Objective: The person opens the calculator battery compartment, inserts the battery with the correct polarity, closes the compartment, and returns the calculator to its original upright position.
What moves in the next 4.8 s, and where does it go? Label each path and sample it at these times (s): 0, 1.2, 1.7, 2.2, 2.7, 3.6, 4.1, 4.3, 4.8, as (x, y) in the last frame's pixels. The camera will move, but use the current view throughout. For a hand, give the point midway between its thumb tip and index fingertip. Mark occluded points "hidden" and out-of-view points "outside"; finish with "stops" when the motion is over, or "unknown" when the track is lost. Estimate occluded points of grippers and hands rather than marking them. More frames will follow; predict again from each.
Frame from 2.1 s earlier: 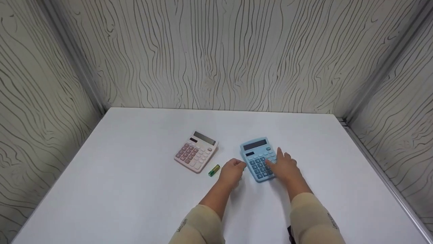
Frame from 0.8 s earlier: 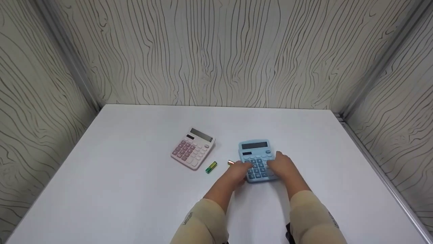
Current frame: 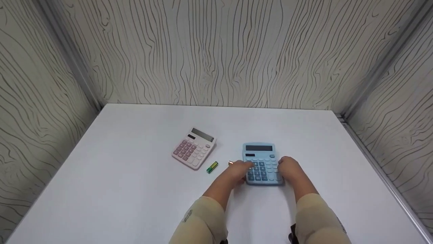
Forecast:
blue calculator: (262, 164) (253, 152) (240, 148) (229, 155) (222, 158) (222, 178) (225, 182) (226, 183) (230, 188)
blue battery cover: hidden hidden hidden hidden hidden (226, 167) (229, 170) (230, 172) (232, 175)
left hand: (255, 170) (244, 157) (232, 155) (230, 157) (227, 157) (222, 175) (224, 178) (227, 179) (230, 181)
right hand: (285, 170) (276, 160) (262, 156) (245, 165) (231, 175) (242, 189) (242, 187) (243, 184) (246, 185)

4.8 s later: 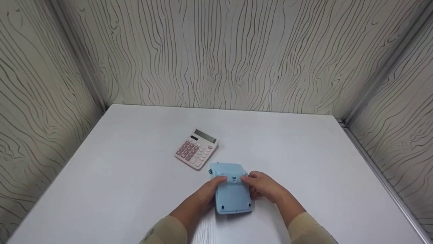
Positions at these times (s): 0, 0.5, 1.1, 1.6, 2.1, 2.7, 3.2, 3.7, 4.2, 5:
blue calculator: (231, 188) (227, 194) (227, 200) stops
blue battery cover: (233, 176) (229, 180) (227, 185) (227, 185) (227, 184) (226, 184) (226, 184) (223, 184) (223, 183) (224, 180)
right hand: (248, 186) (246, 194) (247, 200) (247, 199) (246, 198) (245, 198) (242, 188) (230, 191) stops

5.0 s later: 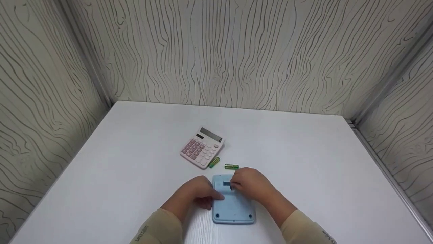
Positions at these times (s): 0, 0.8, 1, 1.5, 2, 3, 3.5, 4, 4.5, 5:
blue battery cover: (230, 180) (246, 171) (252, 171) (257, 175) (257, 178) hidden hidden (263, 178) stops
right hand: (237, 191) (253, 178) (260, 179) (266, 183) (264, 185) (248, 177) (234, 172) (233, 176) (234, 175) (234, 171)

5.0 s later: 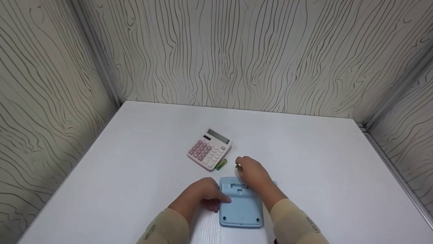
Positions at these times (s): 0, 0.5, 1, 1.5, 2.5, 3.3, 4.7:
green and gold battery: (239, 169) (241, 173) (242, 179) (241, 181) (233, 186) stops
right hand: (242, 174) (243, 176) (245, 181) (243, 185) (237, 191) (238, 193) (240, 194)

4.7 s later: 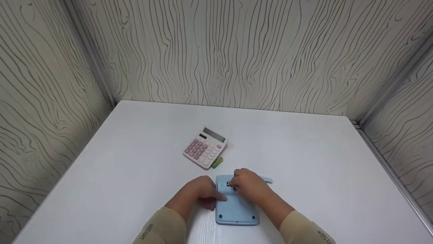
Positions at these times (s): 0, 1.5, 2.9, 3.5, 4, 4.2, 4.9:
blue battery cover: (266, 180) (262, 179) (246, 174) (235, 182) (233, 182) stops
right hand: (236, 191) (266, 187) (253, 182) (243, 188) (240, 192) stops

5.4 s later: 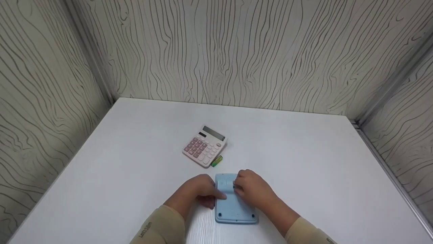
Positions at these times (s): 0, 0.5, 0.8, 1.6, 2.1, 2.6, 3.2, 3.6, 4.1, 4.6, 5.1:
blue calculator: (236, 199) (236, 198) (236, 199) (236, 199) (237, 194) (241, 182) (242, 167) (247, 163) (251, 162) stops
blue battery cover: (231, 183) (231, 182) (235, 183) (235, 183) (237, 179) (242, 167) (246, 154) (250, 151) hidden hidden hidden
left hand: (226, 204) (226, 205) (226, 204) (226, 204) (227, 201) (233, 188) (237, 168) (247, 168) (257, 168) (254, 166) (253, 167)
right hand: (239, 193) (240, 193) (246, 191) (253, 190) (254, 186) (260, 176) (262, 164) (257, 156) (258, 153) stops

